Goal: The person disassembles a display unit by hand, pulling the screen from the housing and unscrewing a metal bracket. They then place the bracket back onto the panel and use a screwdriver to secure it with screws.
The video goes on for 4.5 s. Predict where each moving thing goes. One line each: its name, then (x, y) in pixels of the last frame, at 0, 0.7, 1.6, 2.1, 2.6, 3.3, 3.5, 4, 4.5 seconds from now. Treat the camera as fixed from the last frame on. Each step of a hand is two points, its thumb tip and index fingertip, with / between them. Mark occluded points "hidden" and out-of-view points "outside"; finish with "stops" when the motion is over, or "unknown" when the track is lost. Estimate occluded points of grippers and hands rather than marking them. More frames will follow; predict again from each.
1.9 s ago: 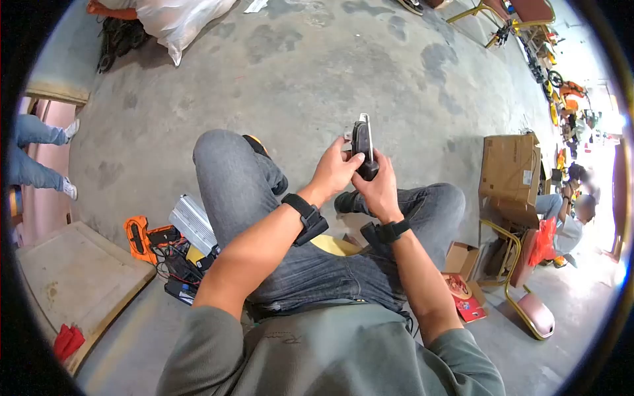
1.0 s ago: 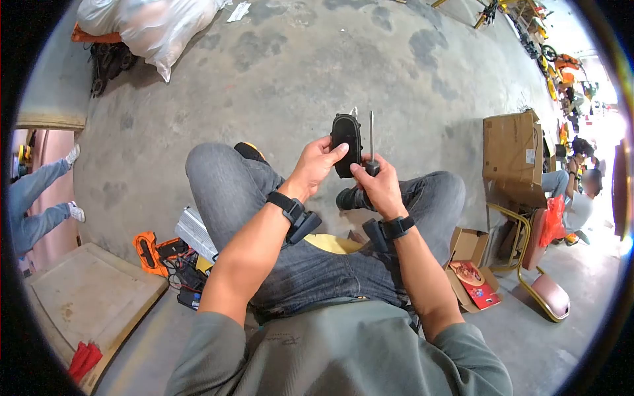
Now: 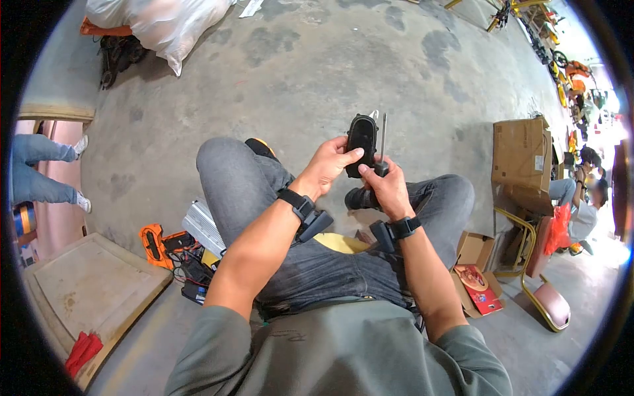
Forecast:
white-framed digital display panel: (362, 144) (361, 144) (361, 145) (356, 151) (362, 152) (340, 141) (325, 114) (323, 109) (341, 109)
black oval display cover: (361, 146) (361, 146) (360, 147) (359, 155) (368, 155) (397, 147) (388, 149) (366, 173) (365, 164)
screwdriver with black and red handle: (381, 165) (382, 166) (382, 165) (382, 172) (386, 152) (413, 141) (401, 143) (372, 166) (381, 162)
left hand: (362, 151)/(364, 145) (362, 150)/(360, 143) (362, 152)/(361, 145) (342, 130)/(371, 140) (361, 136)/(378, 147) (341, 126)/(349, 130) (327, 102)/(331, 103) (327, 107)/(325, 105) (344, 111)/(342, 108)
right hand: (361, 166)/(365, 162) (362, 167)/(367, 165) (362, 167)/(369, 159) (362, 175)/(363, 166) (364, 151)/(382, 142) (395, 139)/(400, 138) (384, 141)/(393, 143) (360, 168)/(377, 165) (373, 158)/(379, 163)

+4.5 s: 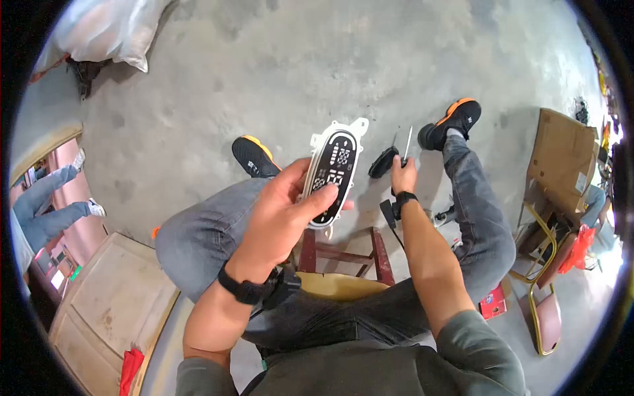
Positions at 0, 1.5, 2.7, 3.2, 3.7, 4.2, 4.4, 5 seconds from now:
white-framed digital display panel: (333, 175) (370, 293) (371, 289) (373, 292) (374, 298) (376, 294) (374, 279) (368, 274)
screwdriver with black and red handle: (404, 161) (410, 274) (412, 281) (415, 280) (415, 286) (415, 283) (411, 277) (398, 283)
left hand: (335, 187)/(337, 165) (359, 316)/(378, 290) (374, 305)/(381, 283) (371, 317)/(382, 286) (370, 325)/(384, 292) (366, 317)/(385, 285) (375, 295)/(382, 268) (361, 295)/(375, 262)
right hand: (394, 156)/(402, 160) (393, 272)/(385, 259) (390, 283)/(395, 254) (391, 281)/(394, 254) (391, 287)/(395, 261) (389, 284)/(393, 259) (386, 275)/(392, 250) (364, 296)/(393, 244)

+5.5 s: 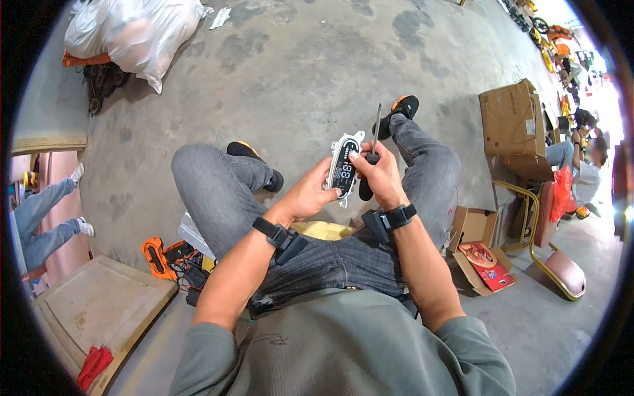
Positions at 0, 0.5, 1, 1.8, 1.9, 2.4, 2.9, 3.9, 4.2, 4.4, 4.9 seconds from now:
white-framed digital display panel: (345, 166) (347, 169) (343, 174) (327, 151) (327, 151) (332, 157) (339, 162) (352, 164) (354, 164) (353, 167) (335, 177)
screwdriver with black and red handle: (372, 155) (374, 156) (368, 157) (351, 167) (353, 166) (359, 162) (361, 164) (378, 152) (379, 151) (377, 154) (360, 158)
left hand: (341, 193)/(347, 159) (345, 194)/(349, 163) (342, 191)/(344, 171) (321, 158)/(329, 146) (323, 159)/(329, 147) (331, 167)/(335, 149) (339, 179)/(344, 156) (348, 186)/(349, 171) (345, 199)/(351, 170) (340, 187)/(340, 156) (339, 171)/(345, 169)
right hand: (351, 156)/(356, 152) (351, 150)/(358, 141) (343, 163)/(352, 147) (331, 176)/(339, 154) (329, 178)/(338, 156) (340, 158)/(341, 164) (351, 150)/(347, 166) (362, 145)/(360, 149) (363, 144)/(361, 147) (362, 148)/(359, 150) (339, 164)/(349, 149)

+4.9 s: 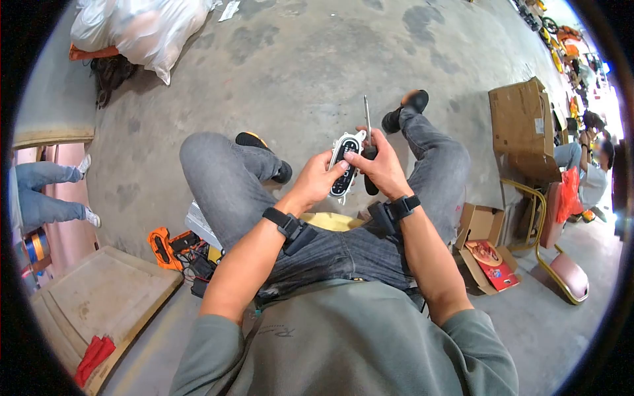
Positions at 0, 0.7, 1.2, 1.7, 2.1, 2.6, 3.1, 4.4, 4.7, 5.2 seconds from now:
white-framed digital display panel: (344, 166) (338, 160) (320, 116) (317, 75) (307, 76) (314, 79) (324, 75) (334, 64) stops
black oval display cover: hidden (358, 147) (358, 147) (358, 147) (357, 145) (360, 144) (354, 78) (336, 56) stops
screwdriver with black and red handle: (369, 148) (383, 147) (403, 139) (391, 130) (368, 150) (368, 148) (373, 80) (357, 64) stops
left hand: (348, 160)/(354, 159) (342, 162)/(346, 159) (321, 119)/(329, 115) (315, 74)/(321, 70) (307, 76)/(310, 74) (314, 79)/(316, 78) (323, 75)/(330, 72) (340, 62)/(343, 68) stops
right hand: (348, 154)/(358, 139) (379, 132)/(377, 131) (395, 143)/(399, 129) (377, 130)/(382, 136) (353, 146)/(366, 156) (357, 147)/(371, 155) (353, 81)/(370, 87) (339, 70)/(355, 66) stops

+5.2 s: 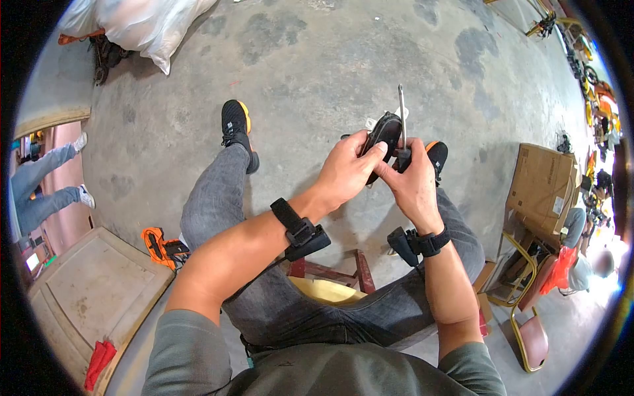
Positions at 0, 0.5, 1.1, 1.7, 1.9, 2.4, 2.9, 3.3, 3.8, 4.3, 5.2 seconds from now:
white-framed digital display panel: (377, 147) (381, 144) (397, 149) (394, 149) (392, 146) (392, 144) (385, 146) (349, 114) (329, 120) (339, 124) (338, 125)
black oval display cover: (381, 147) (382, 144) (398, 149) (393, 149) (391, 146) (389, 144) (383, 145) (349, 116) (326, 119) (338, 122) (335, 126)
screwdriver with black and red handle: (404, 151) (427, 149) (430, 149) (430, 147) (429, 147) (419, 151) (414, 151) (428, 145) (401, 191) (399, 179) (423, 163)
left hand: (381, 147)/(383, 147) (384, 143)/(387, 140) (385, 139)/(369, 114) (389, 153)/(387, 143) (385, 152)/(383, 141) (386, 150)/(382, 140) (386, 150)/(387, 134) (356, 111)/(360, 109) (333, 104)/(325, 77) (349, 125)/(354, 122) (344, 128)/(354, 120)
right hand: (375, 161)/(399, 148) (405, 143)/(408, 136) (408, 142)/(410, 140) (409, 140)/(410, 138) (407, 139)/(408, 136) (394, 149)/(400, 141) (390, 150)/(395, 141) (416, 146)/(420, 132) (397, 191)/(398, 194) (399, 183)/(398, 182) (445, 172)/(433, 165)

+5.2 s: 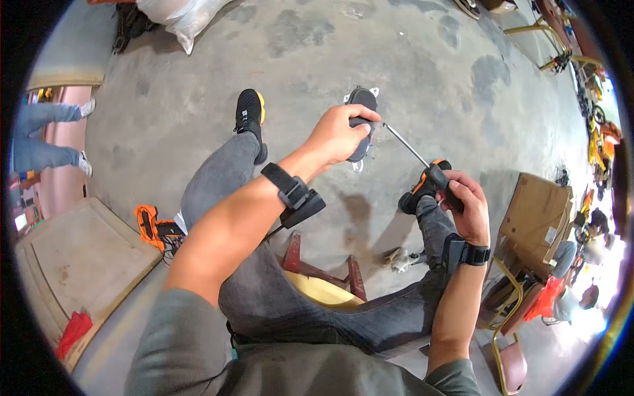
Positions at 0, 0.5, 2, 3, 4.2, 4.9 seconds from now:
black oval display cover: (359, 125) (367, 126) (365, 127) (362, 128) (372, 131) (373, 128)
screwdriver with black and red handle: (434, 172) (430, 169) (432, 171) (435, 156) (448, 147) (445, 145)
left hand: (365, 128)/(375, 123) (375, 128)/(384, 125) (373, 131)/(375, 131) (372, 126)/(375, 129) (371, 139)/(364, 122) (369, 138)/(361, 121)
right hand: (454, 183)/(442, 176) (452, 180)/(441, 174) (450, 182)/(442, 175) (464, 170)/(467, 157) (469, 171)/(479, 156) (466, 169)/(475, 154)

